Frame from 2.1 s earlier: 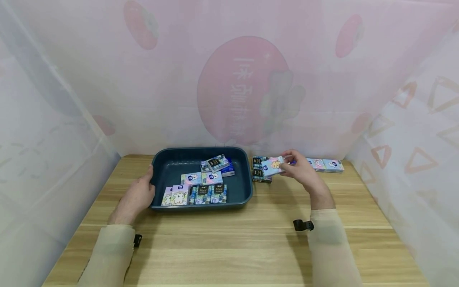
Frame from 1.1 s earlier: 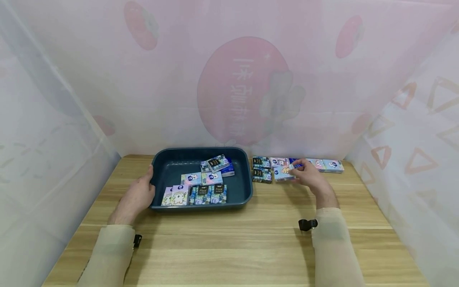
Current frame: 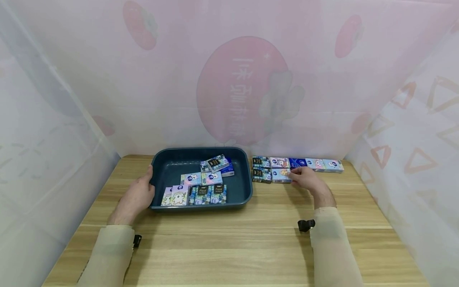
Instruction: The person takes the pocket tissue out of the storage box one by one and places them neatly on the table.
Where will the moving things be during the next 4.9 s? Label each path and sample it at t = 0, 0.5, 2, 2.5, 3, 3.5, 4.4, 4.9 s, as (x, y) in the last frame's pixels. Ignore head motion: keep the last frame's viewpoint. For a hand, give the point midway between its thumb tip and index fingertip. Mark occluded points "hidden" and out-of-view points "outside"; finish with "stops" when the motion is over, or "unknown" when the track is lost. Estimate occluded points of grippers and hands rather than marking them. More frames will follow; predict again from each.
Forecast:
right hand: (283, 174) (281, 166) (228, 173) (216, 182) (213, 188) (211, 190) (209, 188) (214, 183)

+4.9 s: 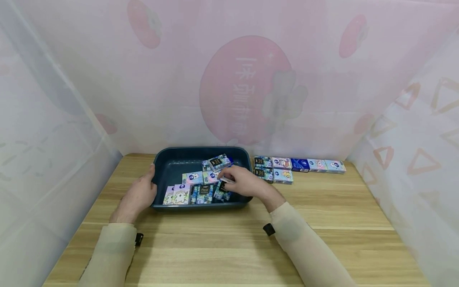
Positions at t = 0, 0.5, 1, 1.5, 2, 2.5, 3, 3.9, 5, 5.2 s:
dark floral tissue pack: (222, 191) (234, 178) (252, 168) (273, 162) (291, 162) (302, 165) (306, 172) (303, 175) stops
right hand: (216, 182) (229, 170) (251, 161) (272, 156) (291, 157) (302, 161) (307, 167) (305, 170) (303, 163) (297, 159)

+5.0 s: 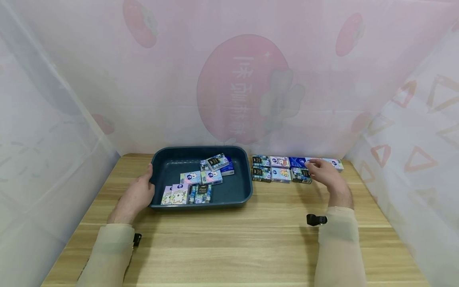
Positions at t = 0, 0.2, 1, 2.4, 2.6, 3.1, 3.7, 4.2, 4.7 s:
right hand: (301, 162) (295, 157) (263, 154) (216, 158) (213, 158) (211, 159) (212, 164) (213, 166) (216, 164)

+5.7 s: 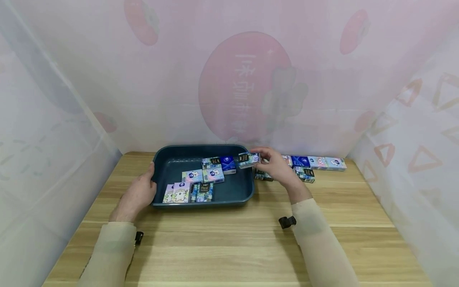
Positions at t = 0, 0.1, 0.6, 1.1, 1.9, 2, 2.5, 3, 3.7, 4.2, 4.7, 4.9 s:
dark floral tissue pack: (248, 159) (252, 159) (269, 157) (287, 155) (311, 157) (313, 159) (324, 164) (328, 170) (322, 172) stops
right hand: (246, 157) (249, 157) (267, 155) (285, 154) (309, 156) (312, 157) (322, 161) (327, 168) (322, 170) (321, 172) (324, 160) (319, 156)

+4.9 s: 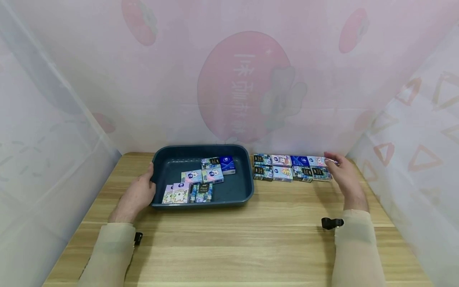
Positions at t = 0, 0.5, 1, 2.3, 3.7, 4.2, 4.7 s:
right hand: (318, 156) (300, 152) (279, 153) (228, 157) (209, 178) (208, 178) (211, 172)

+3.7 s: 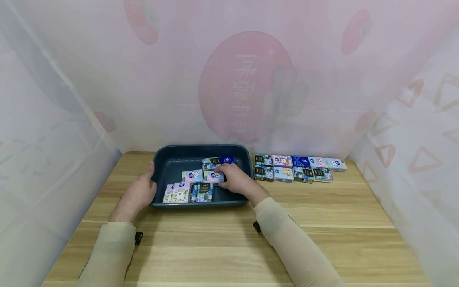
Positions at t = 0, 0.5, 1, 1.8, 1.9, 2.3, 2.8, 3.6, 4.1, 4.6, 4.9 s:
pastel blue and pink tissue pack: (213, 176) (213, 176) (217, 172) (236, 162) (239, 161) (252, 157) (270, 156) (303, 156) (318, 159) (332, 162) (338, 165)
right hand: (210, 178) (209, 177) (212, 172) (233, 162) (236, 161) (249, 158) (268, 157) (301, 157) (316, 158) (328, 160) (334, 161)

